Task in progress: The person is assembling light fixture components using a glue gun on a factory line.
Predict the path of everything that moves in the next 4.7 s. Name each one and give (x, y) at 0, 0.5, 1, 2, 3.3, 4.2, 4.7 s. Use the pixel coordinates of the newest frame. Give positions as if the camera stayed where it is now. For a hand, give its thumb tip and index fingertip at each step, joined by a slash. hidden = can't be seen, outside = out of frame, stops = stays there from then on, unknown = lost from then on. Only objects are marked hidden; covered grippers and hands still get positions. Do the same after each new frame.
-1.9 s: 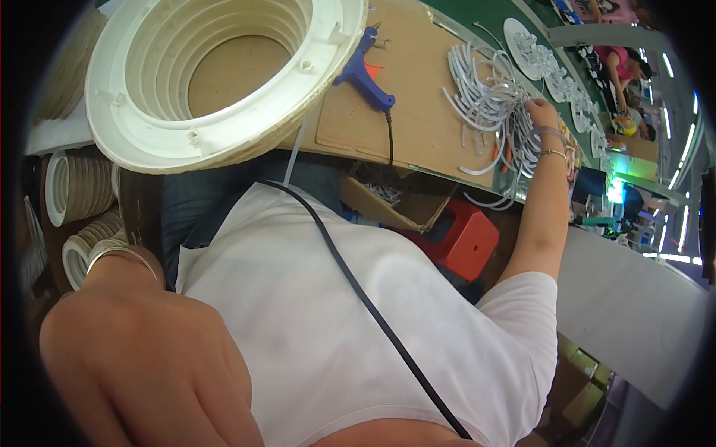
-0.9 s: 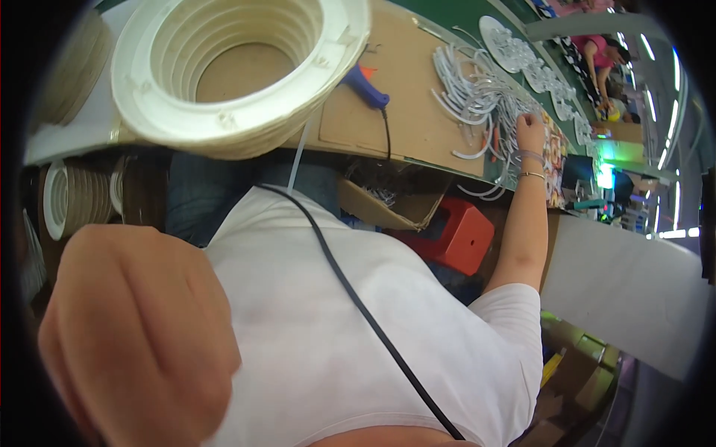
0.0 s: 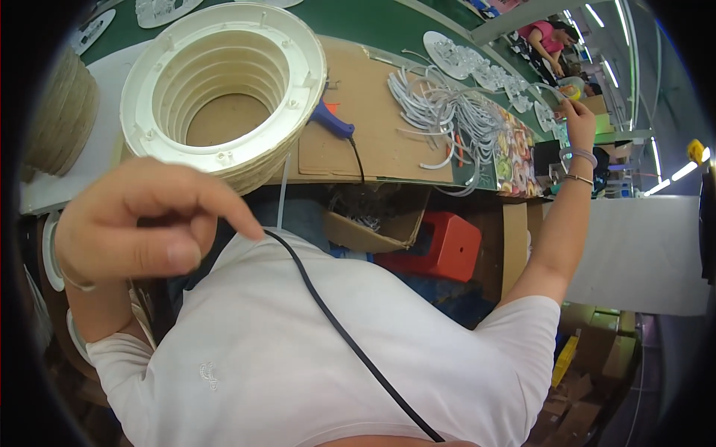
white LED strip with wire lead: (548, 88) (536, 73) (546, 53) outside (201, 39) (196, 85) (199, 128)
left hand: (193, 261)/(247, 233) (376, 147)/(367, 143) (494, 81)/(491, 46) outside (119, 0)/outside (128, 35)/(124, 38) (146, 85)/(136, 95)
right hand: (568, 98)/(569, 99) (583, 110)/(577, 106) (571, 102)/(564, 94) (570, 31)/(568, 22) outside outside (291, 17)/(274, 5)

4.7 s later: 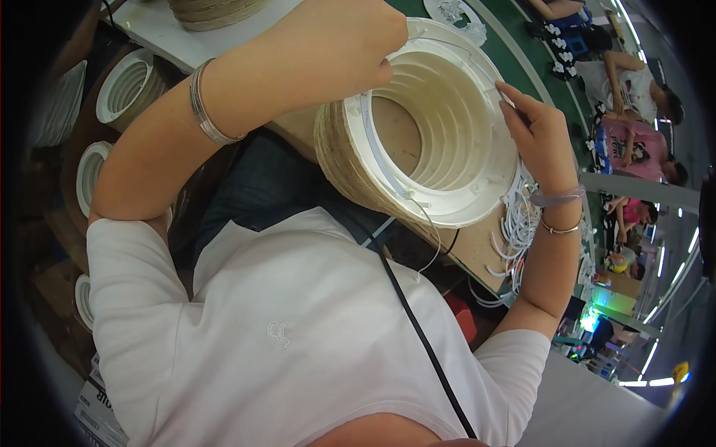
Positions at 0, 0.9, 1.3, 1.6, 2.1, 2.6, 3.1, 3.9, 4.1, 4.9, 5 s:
white LED strip with wire lead: (368, 121) (384, 154) (361, 88) (361, 86) (370, 88) (384, 156) stops
blue hot glue gun: hidden hidden hidden hidden hidden (558, 234) (559, 118) (536, 108) (536, 108) (537, 113) (536, 114)
left hand: (385, 57)/(362, 51) (397, 124)/(408, 90) (365, 207)/(392, 186) (372, 205)/(400, 186) (376, 206)/(405, 184) (386, 177)/(392, 108) (379, 155)/(372, 92) (369, 170)/(377, 110) stops
right hand: (507, 106)/(501, 82) (508, 105)/(503, 86) (497, 203)/(491, 182) (507, 249)/(505, 220) (449, 208)/(460, 191) (537, 240)/(548, 228) (565, 130)/(529, 114) (524, 112)/(505, 105) (523, 113)/(508, 105) (521, 121)/(518, 107) (527, 117)/(512, 116)

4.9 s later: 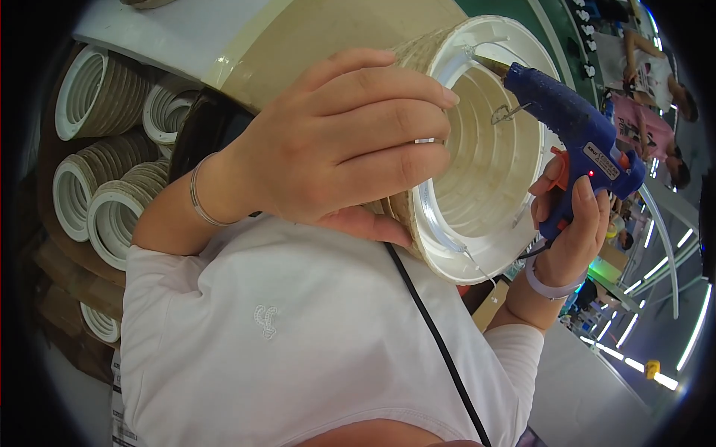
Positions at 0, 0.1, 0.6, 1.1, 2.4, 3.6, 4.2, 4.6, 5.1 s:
blue hot glue gun: (582, 132) (580, 132) (603, 142) (553, 207) (544, 205) (542, 211) (548, 211) (550, 216) (562, 211)
left hand: (409, 224)/(431, 157) (407, 223)/(430, 156) (458, 204)/(467, 92) (474, 212)/(489, 125) (459, 232)/(476, 182) (391, 246)/(411, 228) (390, 249)/(407, 232) (391, 251)/(407, 234) (388, 255)/(403, 237)
right hand: (579, 177)/(574, 142) (587, 174)/(565, 148) (606, 193)/(580, 153) (585, 255)/(540, 210) (572, 256)/(548, 201) (570, 263)/(548, 209) (570, 262)/(560, 204) (571, 268)/(562, 205) unknown

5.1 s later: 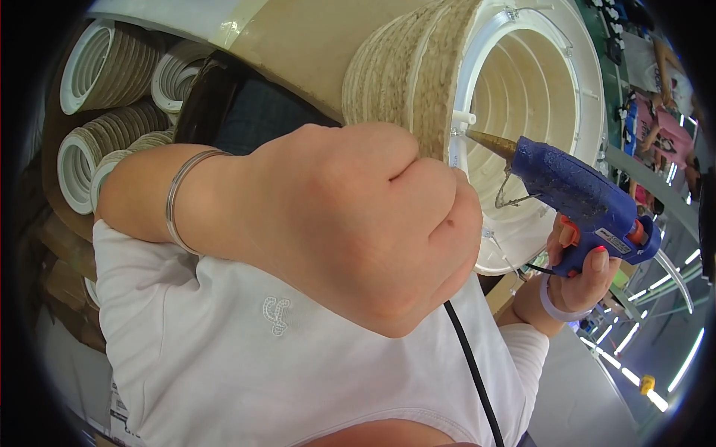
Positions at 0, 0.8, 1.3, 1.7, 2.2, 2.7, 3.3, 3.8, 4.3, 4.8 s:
blue hot glue gun: (596, 193) (617, 188) (625, 247) (578, 257) (579, 250) (583, 246) (582, 239) (577, 240) (637, 166) (628, 124)
left hand: (409, 221)/(429, 201) (417, 219)/(431, 195) (436, 233)/(454, 220) (432, 229)/(457, 221) (421, 227)/(459, 222) (419, 225)/(462, 222) (411, 229)/(459, 225) (402, 229)/(450, 220) (424, 220)/(443, 210) (411, 210)/(434, 205)

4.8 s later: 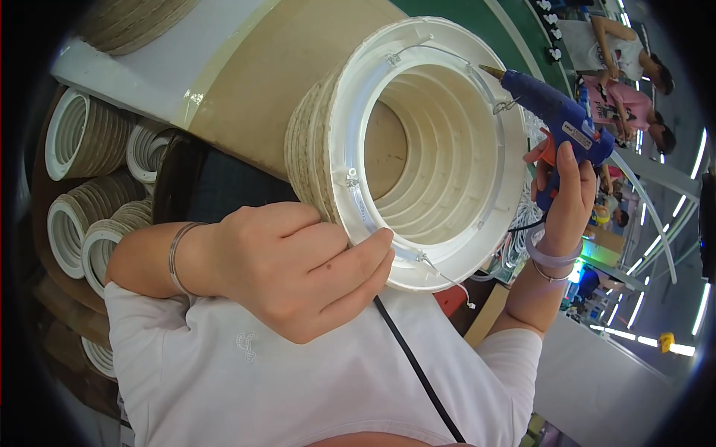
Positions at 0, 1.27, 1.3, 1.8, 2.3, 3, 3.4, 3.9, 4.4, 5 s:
blue hot glue gun: (559, 116) (561, 124) (558, 123) (583, 164) (569, 200) (572, 200) (576, 202) (575, 201) (573, 197) (591, 195)
left hand: (346, 256)/(362, 249) (341, 259)/(357, 252) (341, 259)/(357, 252) (359, 268)/(367, 249) (356, 269)/(368, 249) (357, 272)/(367, 254) (355, 278)/(364, 259) stops
right hand: (568, 143)/(547, 140) (564, 154)/(555, 148) (562, 153)/(554, 147) (583, 189)/(568, 175) (569, 227)/(559, 216) (576, 226)/(566, 220) (581, 228)/(575, 220) (576, 229)/(574, 219) (577, 221)/(572, 215) (588, 229)/(588, 213)

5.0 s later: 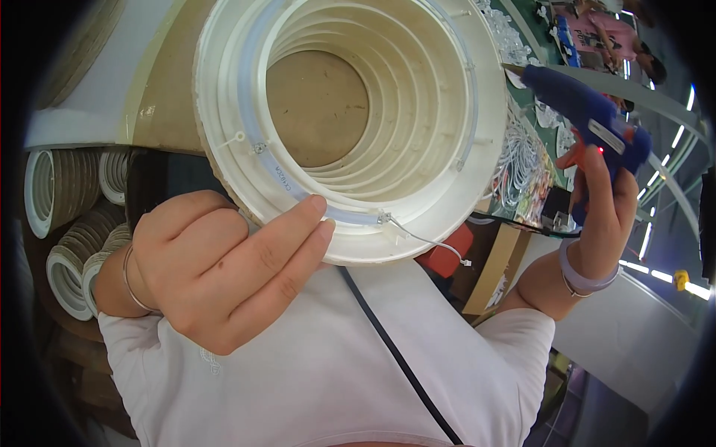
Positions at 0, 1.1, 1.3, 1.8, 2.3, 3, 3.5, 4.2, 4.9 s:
white round lamp housing ring: (360, 95) (360, 95) (360, 95) (360, 95) (360, 95) (360, 95) (395, 90) hidden hidden
white LED strip with wire lead: (257, 145) (257, 145) (257, 145) (257, 145) (257, 145) (257, 145) (320, 131) hidden hidden
blue hot glue gun: (586, 112) (550, 210) (550, 210) (551, 213) (554, 217) (580, 213) (588, 191) (597, 196) (583, 162)
left hand: (304, 252)/(305, 220) (303, 244)/(312, 215) (303, 245)/(311, 216) (311, 245)/(313, 215) (314, 250)/(314, 217) (283, 232)/(237, 188) (268, 33)/(232, 105) unknown
right hand: (589, 153)/(586, 134) (558, 244)/(555, 217) (558, 243)/(560, 214) (561, 247)/(560, 219) (562, 249)/(561, 226) (575, 240)/(567, 211) (588, 216)/(560, 195) (599, 223)/(568, 198) (588, 185)/(556, 165)

